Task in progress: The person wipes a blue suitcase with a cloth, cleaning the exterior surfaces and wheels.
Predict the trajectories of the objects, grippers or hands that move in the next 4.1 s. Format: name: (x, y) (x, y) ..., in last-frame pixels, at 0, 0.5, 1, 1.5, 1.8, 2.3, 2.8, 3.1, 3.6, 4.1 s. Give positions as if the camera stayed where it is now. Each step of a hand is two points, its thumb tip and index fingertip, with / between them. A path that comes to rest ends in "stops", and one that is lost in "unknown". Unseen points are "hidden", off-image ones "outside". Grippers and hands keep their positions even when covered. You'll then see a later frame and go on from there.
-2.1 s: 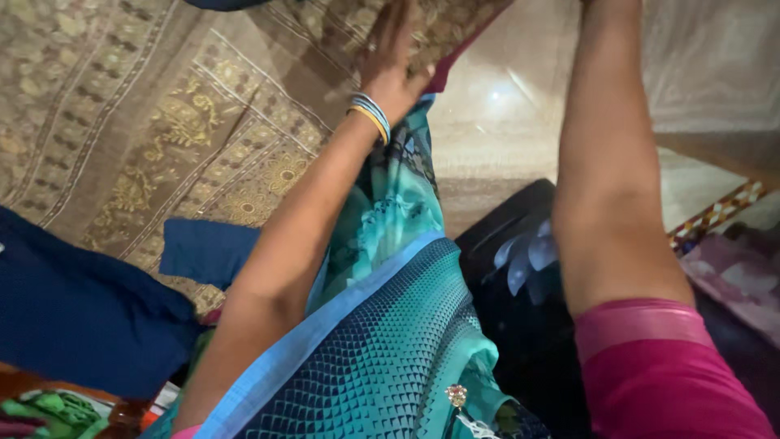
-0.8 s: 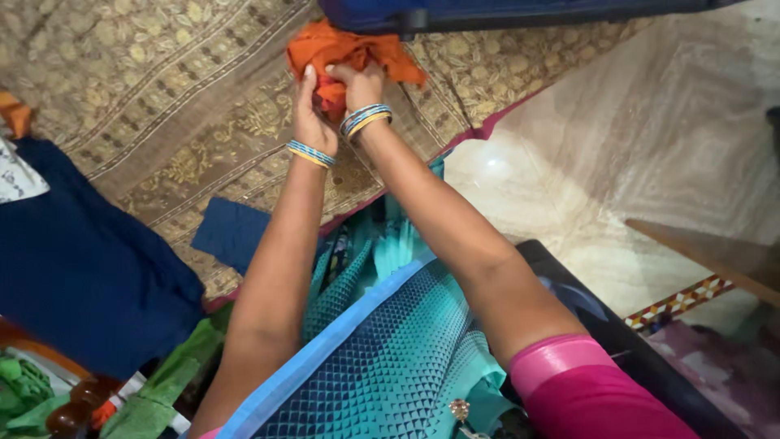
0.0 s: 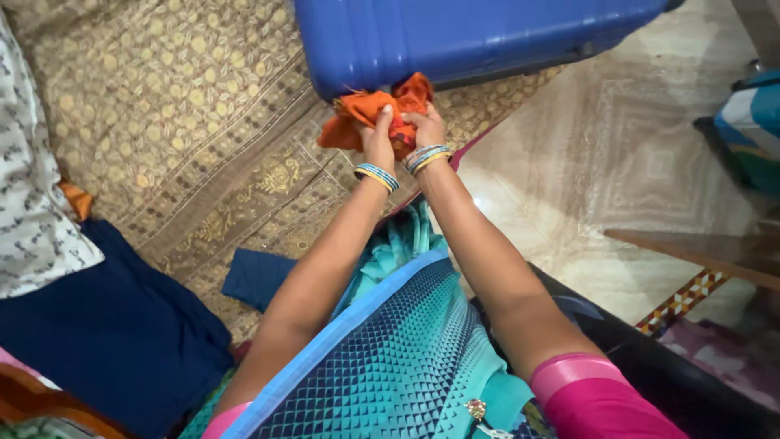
orange cloth: (380, 113) (488, 88) (569, 79) outside outside outside outside outside outside outside
blue hard-shell suitcase: (469, 37) (469, 37) (469, 37) (469, 37) (469, 37) outside outside outside outside outside
left hand: (386, 108)/(368, 100) (461, 118)/(457, 107) (586, 85)/(569, 72) (695, 54)/(676, 6) (696, 2)/outside outside outside outside outside outside
right hand: (408, 112)/(415, 97) (504, 90)/(516, 79) (583, 80)/(591, 64) outside outside outside outside outside outside outside

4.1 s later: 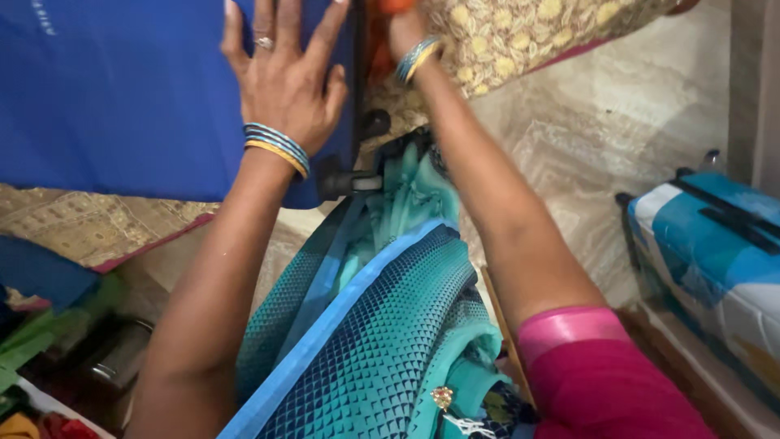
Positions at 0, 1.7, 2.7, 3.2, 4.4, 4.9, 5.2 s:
orange cloth: (381, 30) hidden outside outside outside outside outside
blue hard-shell suitcase: (140, 85) (122, 35) (92, 35) (70, 11) outside (82, 8) outside
left hand: (335, 72)/(338, 5) (335, 72)/outside (354, 39)/outside outside outside outside outside

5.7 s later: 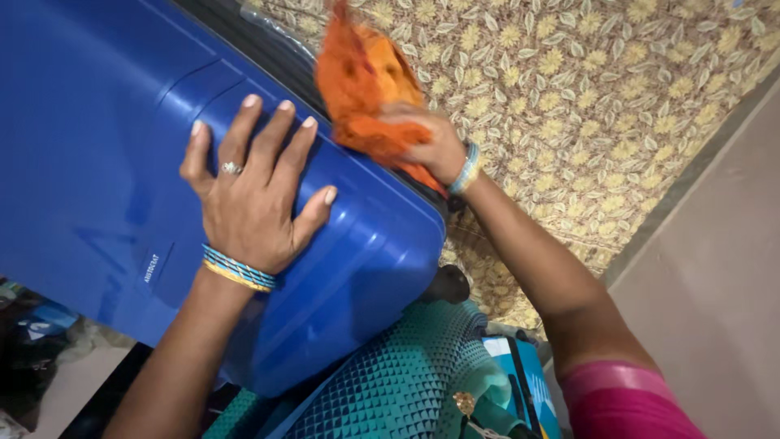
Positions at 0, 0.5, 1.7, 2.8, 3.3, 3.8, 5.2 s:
orange cloth: (372, 104) (417, 135) (337, 65) outside (380, 70) (462, 176) (222, 327)
blue hard-shell suitcase: (195, 213) (237, 191) (150, 204) (150, 173) hidden hidden (198, 273)
left hand: (336, 184)/(305, 123) (335, 143)/(321, 98) (83, 8)/outside outside unknown
right hand: (397, 152)/(384, 119) (435, 175)/(432, 141) (346, 107)/(323, 77) outside (387, 84)/(383, 76) (467, 190)/(460, 178) (242, 353)/(199, 339)

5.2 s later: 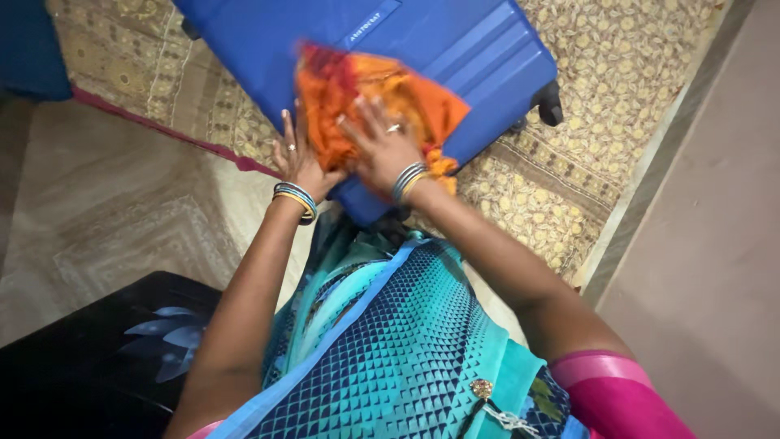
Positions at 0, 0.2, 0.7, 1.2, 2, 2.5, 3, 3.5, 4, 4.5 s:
orange cloth: (372, 110) (355, 124) (519, 28) (289, 67) outside outside outside outside (527, 37) (369, 175)
blue hard-shell suitcase: (378, 55) (377, 58) (367, 67) (381, 52) (349, 35) (361, 19) (347, 28) (367, 43) (382, 66) (399, 80)
left hand: (351, 173)/(322, 112) (337, 186)/(298, 122) (345, 179)/(294, 122) (348, 179)/(277, 133) (318, 100)/(248, 46) (322, 72)/(252, 22) (321, 78)/(258, 29) (319, 75)/(255, 27) (323, 81)/(264, 39) (317, 144)/(296, 101)
right hand: (359, 162)/(347, 117) (351, 174)/(332, 131) (488, 19)/outside (299, 120)/(271, 95) outside (221, 9)/outside outside outside (513, 43)/(522, 12) (387, 199)/(360, 176)

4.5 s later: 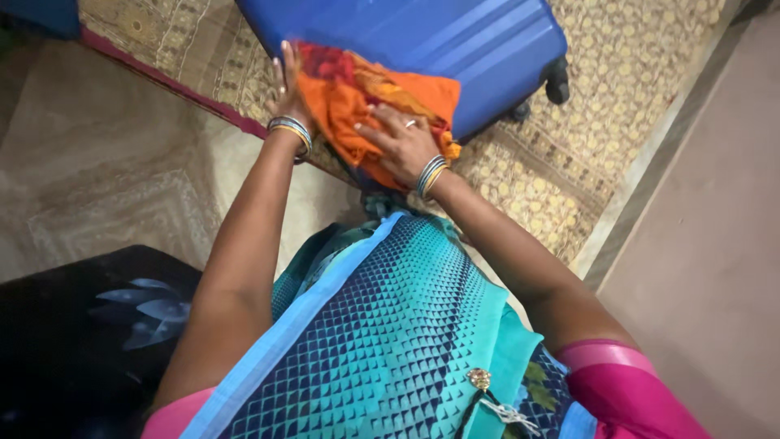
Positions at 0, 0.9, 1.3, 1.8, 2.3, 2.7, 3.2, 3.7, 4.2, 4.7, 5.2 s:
orange cloth: (375, 107) (450, 163) (413, 195) (527, 161) (511, 183) stops
blue hard-shell suitcase: (408, 43) (390, 102) (398, 106) (400, 107) (407, 99) (410, 95) (407, 55) (433, 3) (434, 6) outside outside
left hand: (321, 99)/(304, 52) (378, 182)/(331, 138) (374, 185)/(326, 142) (374, 185)/(326, 143) (380, 184)/(333, 142) (347, 159)/(320, 140) (324, 120)/(338, 122) (339, 73)/(337, 79) (336, 99)/(349, 105) (344, 5)/outside (505, 33)/outside
right hand: (388, 153)/(364, 122) (429, 175)/(428, 172) (417, 209)/(408, 189) (541, 192)/(549, 161) (395, 197)/(402, 192) (386, 190)/(405, 183) (391, 186)/(393, 178) (487, 126)/(485, 117) (501, 181)/(498, 174) (514, 175)/(512, 158) (560, 120)/(559, 112)

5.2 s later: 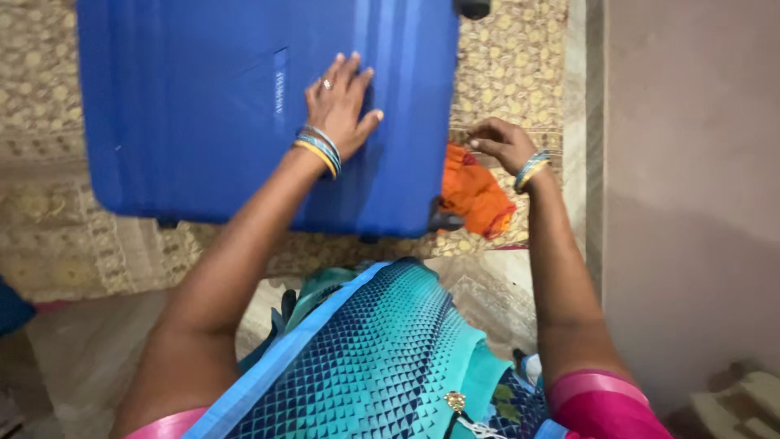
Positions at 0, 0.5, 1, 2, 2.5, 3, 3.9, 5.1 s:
blue hard-shell suitcase: (268, 98) (273, 96) (279, 102) (295, 89) (269, 64) (240, 35) (268, 94) (226, 73)
left hand: (377, 115)/(365, 70) outside outside outside unknown
right hand: (474, 144)/(469, 134) (497, 20)/(494, 18) outside/(470, 21) outside unknown

